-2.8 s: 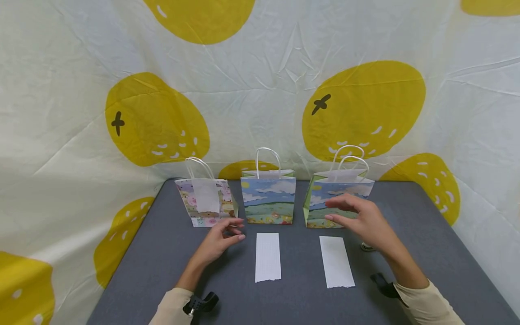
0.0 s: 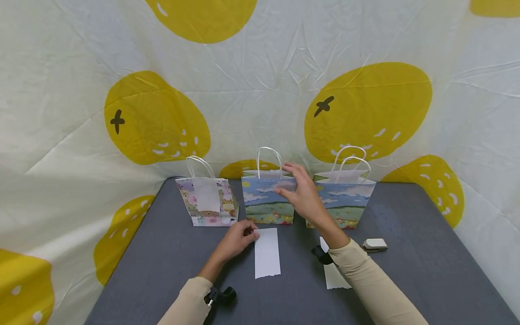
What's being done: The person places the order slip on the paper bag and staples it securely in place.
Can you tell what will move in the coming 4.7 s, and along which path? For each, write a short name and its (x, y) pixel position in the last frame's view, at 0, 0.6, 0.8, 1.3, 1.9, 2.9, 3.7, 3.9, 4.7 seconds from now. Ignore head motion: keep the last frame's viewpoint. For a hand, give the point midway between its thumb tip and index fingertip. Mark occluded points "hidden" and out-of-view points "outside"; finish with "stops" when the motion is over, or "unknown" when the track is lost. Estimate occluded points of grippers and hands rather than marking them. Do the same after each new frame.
white paper order slip: (267, 252) (266, 228) (266, 222) (268, 209) (269, 203) (269, 194) stops
left hand: (265, 236) (263, 212) (264, 204) (265, 192) (264, 186) (262, 172) (266, 179) stops

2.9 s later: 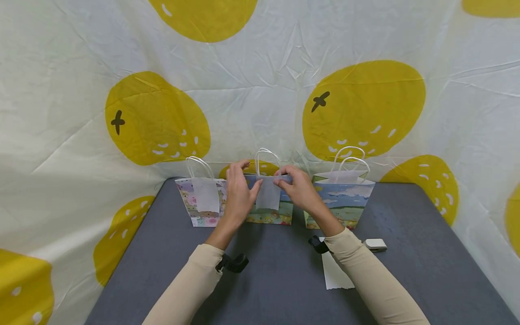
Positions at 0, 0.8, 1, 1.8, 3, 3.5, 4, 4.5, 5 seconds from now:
left hand: (262, 172) (266, 179) stops

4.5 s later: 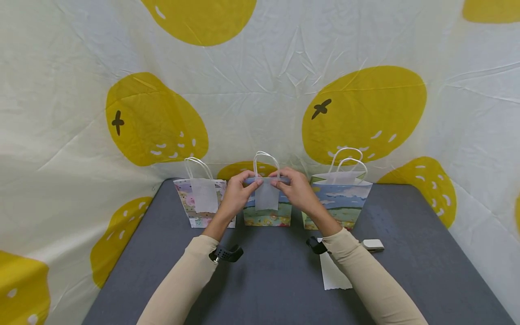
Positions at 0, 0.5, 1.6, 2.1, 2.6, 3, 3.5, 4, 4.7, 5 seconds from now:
right hand: (275, 181) (282, 176) (324, 216) (346, 228) (361, 238) (368, 243) (373, 248) stops

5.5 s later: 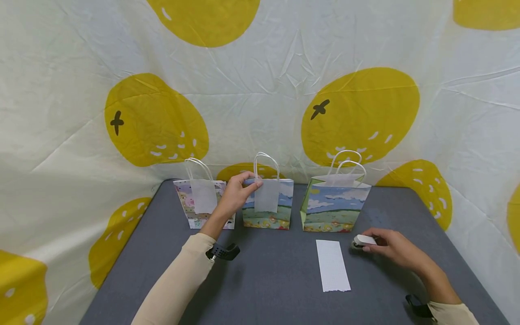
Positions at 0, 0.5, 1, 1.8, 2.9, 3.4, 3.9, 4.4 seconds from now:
small white stapler: (364, 242) (352, 234) (340, 225) (316, 211) (290, 159) (272, 166) (268, 173) (266, 175)
right hand: (367, 245) (357, 236) (345, 225) (320, 205) (294, 153) (275, 160) (271, 167) (269, 169)

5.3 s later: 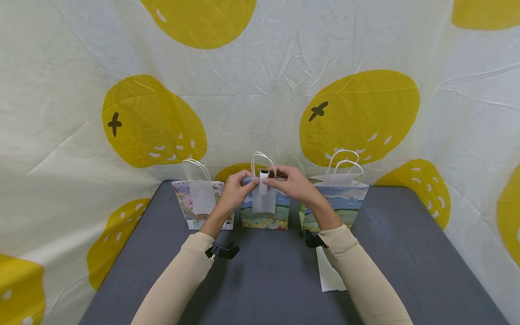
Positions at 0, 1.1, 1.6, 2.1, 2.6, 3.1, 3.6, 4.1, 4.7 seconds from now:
small white stapler: (264, 182) (264, 184) (264, 185) (265, 184) (265, 184) (264, 182) (268, 169) (277, 170) (299, 173)
right hand: (270, 177) (269, 187) (268, 188) (269, 188) (269, 187) (269, 187) (268, 166) (277, 175) (299, 177)

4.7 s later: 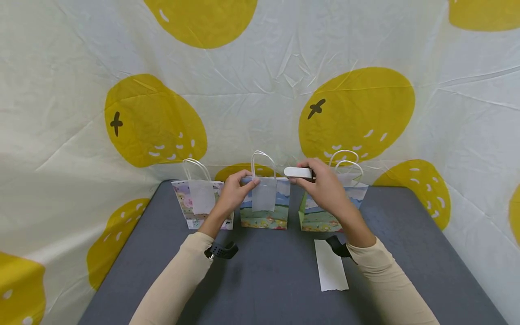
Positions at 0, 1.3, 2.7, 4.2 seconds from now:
small white stapler: (298, 172) (354, 228) (373, 251) (374, 250)
left hand: (263, 181) (261, 172) (252, 186) (295, 226)
right hand: (299, 177) (356, 233) (378, 253) (374, 199)

